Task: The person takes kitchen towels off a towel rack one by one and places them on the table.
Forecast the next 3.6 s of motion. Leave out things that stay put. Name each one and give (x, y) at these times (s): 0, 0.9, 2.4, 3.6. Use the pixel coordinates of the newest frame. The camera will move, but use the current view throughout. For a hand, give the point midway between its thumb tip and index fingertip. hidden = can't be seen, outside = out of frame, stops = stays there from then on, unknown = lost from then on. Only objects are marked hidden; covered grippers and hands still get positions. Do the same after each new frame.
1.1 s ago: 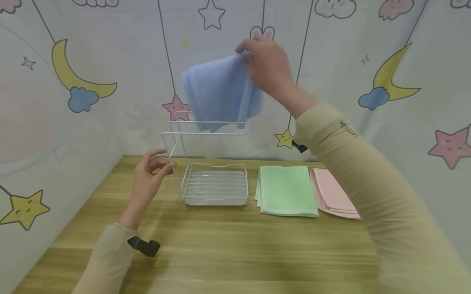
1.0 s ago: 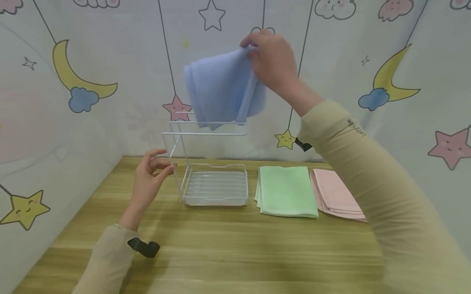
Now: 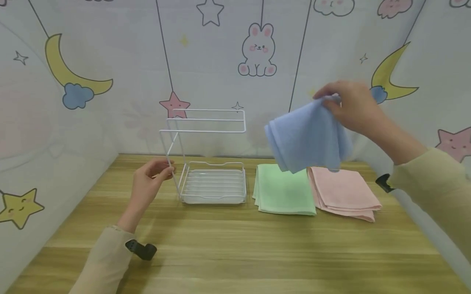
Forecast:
light blue towel: (308, 136) (280, 204) (290, 239) (293, 245)
right hand: (314, 100) (287, 172) (303, 208) (302, 212)

